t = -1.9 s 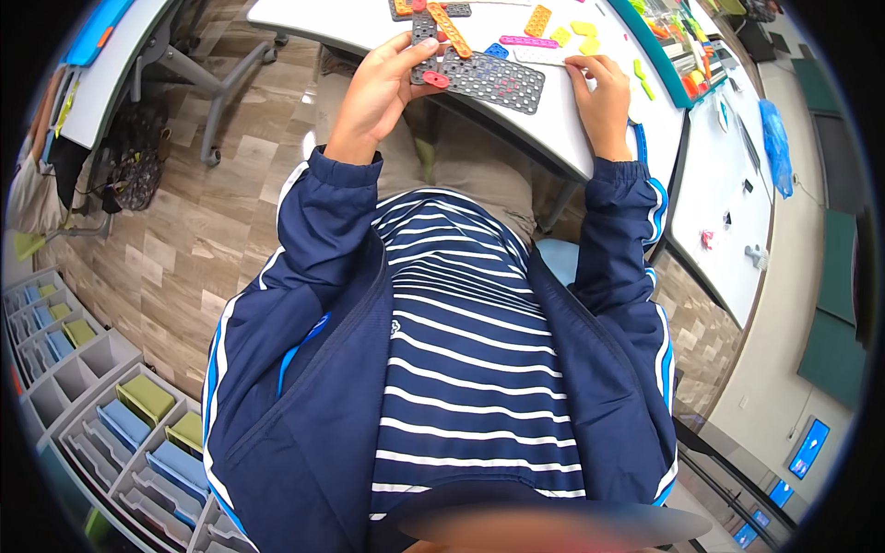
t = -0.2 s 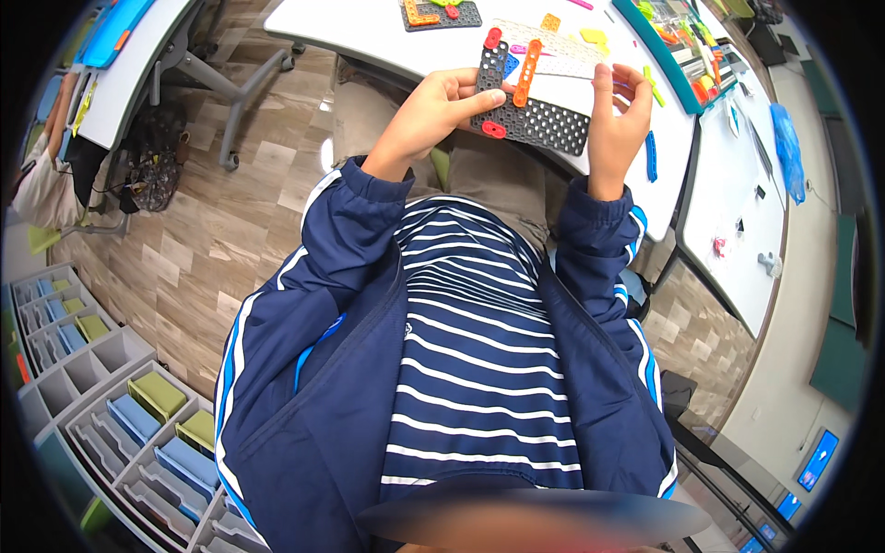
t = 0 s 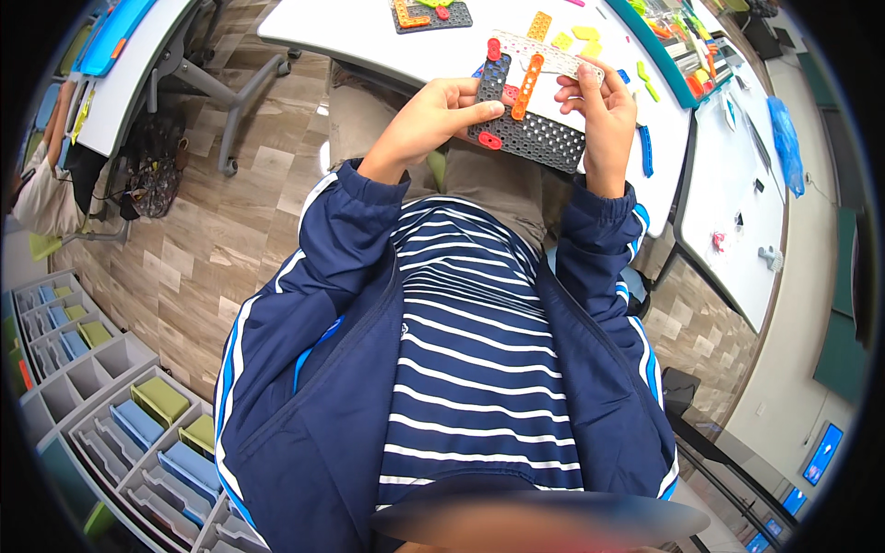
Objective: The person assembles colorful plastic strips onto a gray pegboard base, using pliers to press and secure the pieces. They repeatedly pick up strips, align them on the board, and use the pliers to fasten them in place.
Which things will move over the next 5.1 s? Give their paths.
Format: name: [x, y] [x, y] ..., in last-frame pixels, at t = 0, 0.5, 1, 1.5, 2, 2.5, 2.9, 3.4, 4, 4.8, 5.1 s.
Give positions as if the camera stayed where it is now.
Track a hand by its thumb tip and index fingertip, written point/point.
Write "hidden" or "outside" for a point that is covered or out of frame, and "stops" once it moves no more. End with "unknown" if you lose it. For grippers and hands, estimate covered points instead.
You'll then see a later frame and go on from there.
gray pegboard assembly with white and orange strips: [523, 119] [478, 85] [520, 124] [522, 136] [526, 145] [534, 144] [536, 146] [536, 146] [536, 144] [529, 129] [521, 117]
left hand: [504, 108]/[513, 104] [452, 76]/[467, 69] [485, 102]/[502, 93] [499, 115]/[511, 110] [509, 121]/[518, 113] [520, 124]/[527, 113] [524, 123]/[531, 109] [524, 129]/[528, 116] [526, 129]/[527, 117] [515, 110]/[522, 96] [503, 95]/[511, 88]
right hand: [584, 67]/[573, 59] [533, 95]/[532, 76] [511, 99]/[520, 81] [532, 107]/[526, 91] [540, 115]/[532, 91] [550, 132]/[545, 103] [545, 133]/[548, 101] [544, 133]/[545, 104] [542, 133]/[546, 102] [547, 121]/[552, 94] [540, 125]/[539, 101]

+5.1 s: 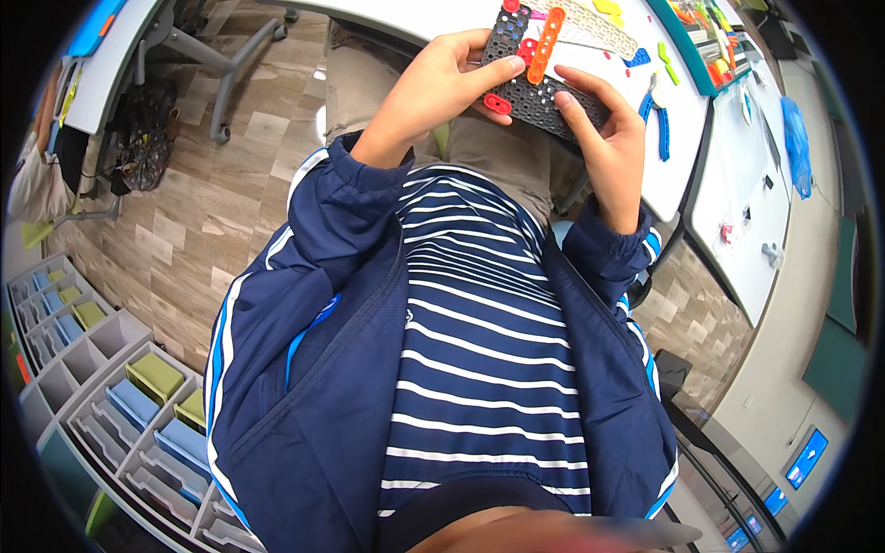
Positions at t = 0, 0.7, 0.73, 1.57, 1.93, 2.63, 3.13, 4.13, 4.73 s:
gray pegboard assembly with white and orange strips: [539, 86] [442, 33] [434, 30] [490, 83] [504, 90] [516, 96] [521, 104] [524, 100] [523, 96]
longer blue perforated plate: [506, 29] [506, 29] [506, 29] [514, 36] [530, 37] [544, 46] [549, 55] stops
left hand: [522, 61]/[529, 55] [406, 1]/outside [403, 3]/[419, 0] [467, 44]/[479, 45] [489, 53]/[496, 51] [502, 65]/[506, 59] [512, 73]/[515, 67] [514, 70]/[518, 54] [513, 69]/[506, 32]
right hand: [560, 96]/[559, 71] [570, 52]/[570, 33] [560, 52]/[561, 29] [534, 54]/[531, 34] [546, 54]/[536, 36] [544, 53]/[521, 42] [537, 56]/[520, 58] [551, 54]/[530, 45] [553, 57]/[538, 34]

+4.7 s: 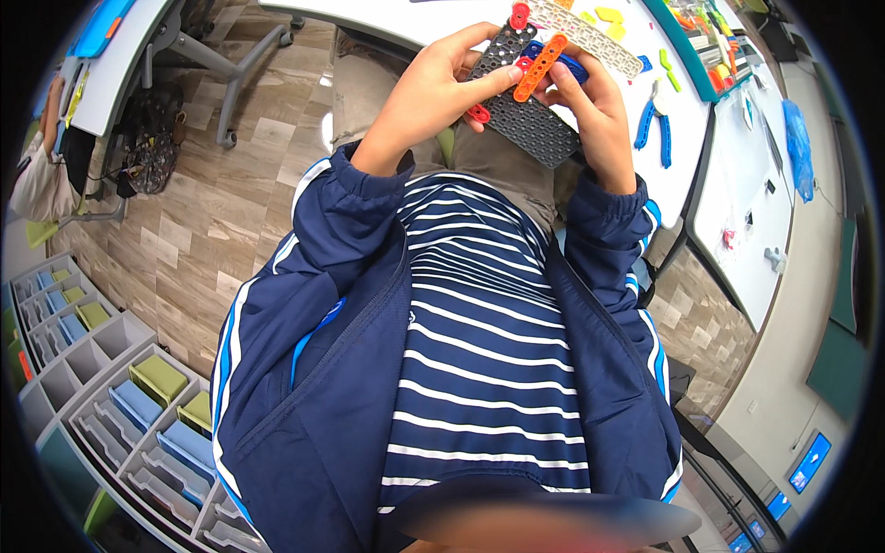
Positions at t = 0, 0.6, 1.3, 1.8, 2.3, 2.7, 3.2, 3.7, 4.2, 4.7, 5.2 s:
gray pegboard assembly with white and orange strips: [527, 105] [529, 107] [528, 108] [536, 105] [511, 114] [499, 109] [505, 112] [507, 120] [504, 123] [509, 116] [515, 74]
longer blue perforated plate: [556, 61] [562, 64] [558, 65] [550, 68] [544, 94] [523, 71] [529, 72] [529, 81] [530, 84] [534, 73] [514, 27]
left hand: [517, 79]/[510, 42] [519, 80]/[511, 46] [520, 83]/[515, 50] [526, 87]/[517, 49] [531, 70]/[530, 48] [498, 43]/[507, 37] [503, 43]/[506, 39] [529, 83]/[517, 48] [529, 89]/[518, 48] [526, 75]/[518, 49] [498, 29]/[495, 15]
right hand: [557, 66]/[541, 44] [543, 68]/[546, 43] [548, 65]/[542, 53] [560, 70]/[543, 72] [538, 85]/[523, 76] [582, 74]/[585, 42] [578, 80]/[578, 57] [576, 92]/[575, 63] [580, 98]/[577, 67] [587, 93]/[585, 59] [524, 98]/[521, 82]

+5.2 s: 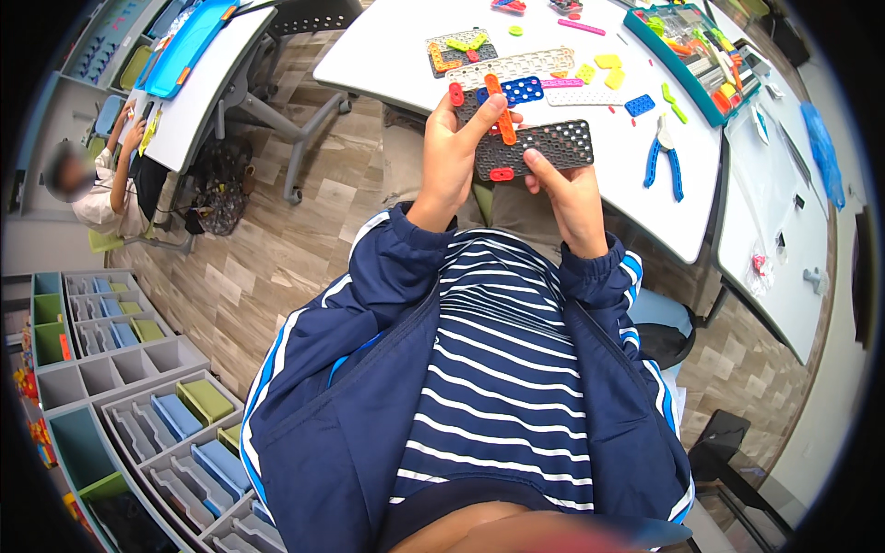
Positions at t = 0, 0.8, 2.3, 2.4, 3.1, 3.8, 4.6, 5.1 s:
gray pegboard assembly with white and orange strips: [519, 134] [562, 147] [578, 184] [577, 189] [580, 168] [522, 137] [534, 168] [520, 163]
longer blue perforated plate: [512, 93] [535, 113] [560, 160] [563, 164] [552, 131] [532, 95] [551, 130] [528, 122]
left hand: [494, 97]/[495, 85] [503, 109]/[527, 108] [527, 203]/[528, 160] [526, 208]/[525, 165] [524, 165]/[527, 140] [497, 99]/[513, 88] [528, 128]/[536, 115] [500, 104]/[515, 103]
right hand: [530, 154]/[528, 141] [585, 140]/[581, 119] [586, 191]/[602, 137] [585, 195]/[603, 138] [582, 170]/[609, 123] [541, 147]/[541, 129] [587, 130]/[578, 118] [592, 126]/[562, 126]

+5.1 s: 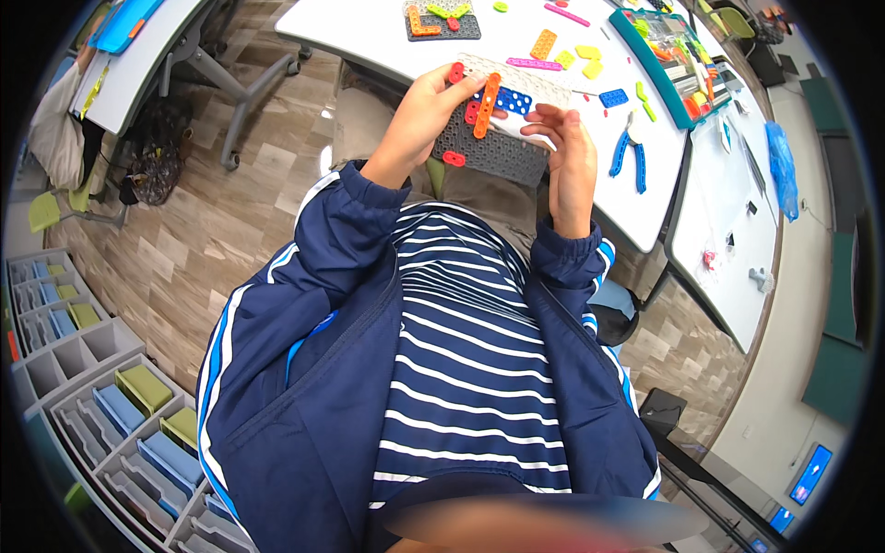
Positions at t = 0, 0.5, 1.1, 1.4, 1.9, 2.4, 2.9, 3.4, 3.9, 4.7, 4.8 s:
gray pegboard assembly with white and orange strips: [489, 138] [443, 93] [463, 111] [472, 107] [486, 111] [483, 112] [478, 111] [466, 101] [476, 87] [463, 79] [450, 76]
longer blue perforated plate: [505, 98] [439, 54] [462, 71] [468, 68] [488, 68] [484, 69] [476, 72] [462, 73] [476, 63] [472, 61] [454, 58]
small lime green perforated plate: [566, 58] [566, 58] [568, 63] [559, 60] [497, 86] [492, 91] [520, 87] [580, 116] stops
shorter blue perforated plate: [613, 97] [613, 97] [613, 97] [613, 97] [613, 97] [613, 97] [613, 97] [613, 97] [615, 104] [556, 83] [580, 91]
left hand: [480, 76]/[493, 77] [411, 44]/[427, 39] [429, 54]/[448, 48] [436, 54]/[454, 43] [470, 66]/[468, 47] [482, 83]/[468, 54] [482, 81]/[472, 57] [462, 69]/[456, 55] [458, 55]/[461, 40] [449, 42]/[459, 43] [431, 38]/[443, 42]
right hand: [570, 111]/[537, 107] [547, 108]/[541, 104] [569, 69]/[570, 48] [550, 66]/[564, 47] [488, 99]/[523, 59] [500, 104]/[517, 67] [528, 95]/[530, 87] [596, 126]/[606, 115] [615, 113]/[622, 93] [568, 92]/[573, 86] [591, 98]/[597, 94]

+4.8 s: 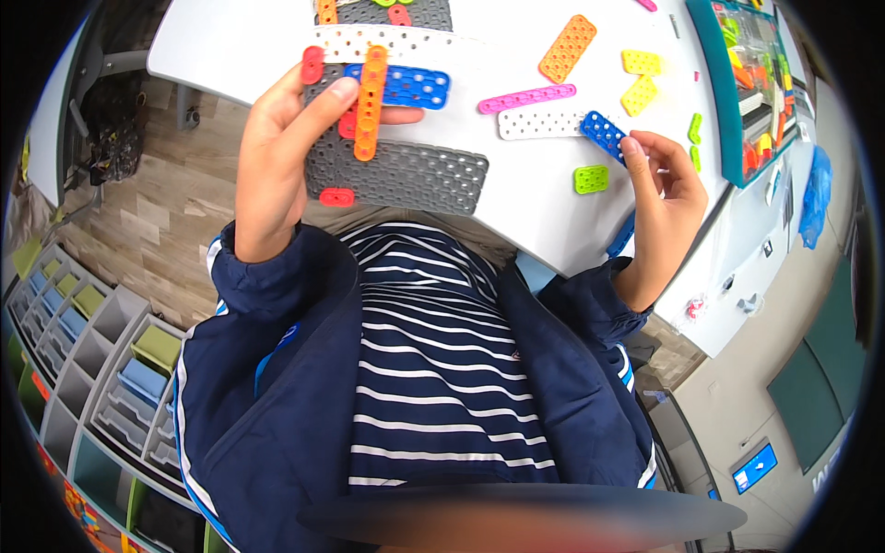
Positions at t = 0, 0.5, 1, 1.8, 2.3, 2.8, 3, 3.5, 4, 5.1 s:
gray pegboard assembly with white and orange strips: [384, 152] [398, 164] [408, 166] [394, 154] [409, 152] stops
longer blue perforated plate: [400, 86] [404, 106] [403, 109] [394, 96] [404, 96] stops
small lime green perforated plate: [590, 178] [590, 178] [590, 178] [590, 178] [590, 178] [590, 178] [590, 178] [523, 119] [465, 99] [456, 91]
yellow perforated plate: [639, 95] [640, 99] [638, 108] [427, 126] [420, 127] stops
left hand: [348, 77]/[380, 54] [379, 148]/[372, 71] [365, 154]/[331, 114] [348, 142]/[322, 117] [296, 100]/[274, 87] [401, 152]/[415, 122] [401, 146]/[416, 119] [410, 137]/[425, 102] [420, 128]/[433, 96] [418, 124]/[430, 78]
right hand: [620, 141]/[631, 133] [649, 114]/[655, 87] [646, 124]/[657, 109] [456, 149]/[453, 126] [582, 152]/[593, 122] [556, 150]/[565, 112] [597, 151]/[607, 118] [520, 141]/[530, 100] [485, 130]/[479, 99] [597, 128]/[611, 107]

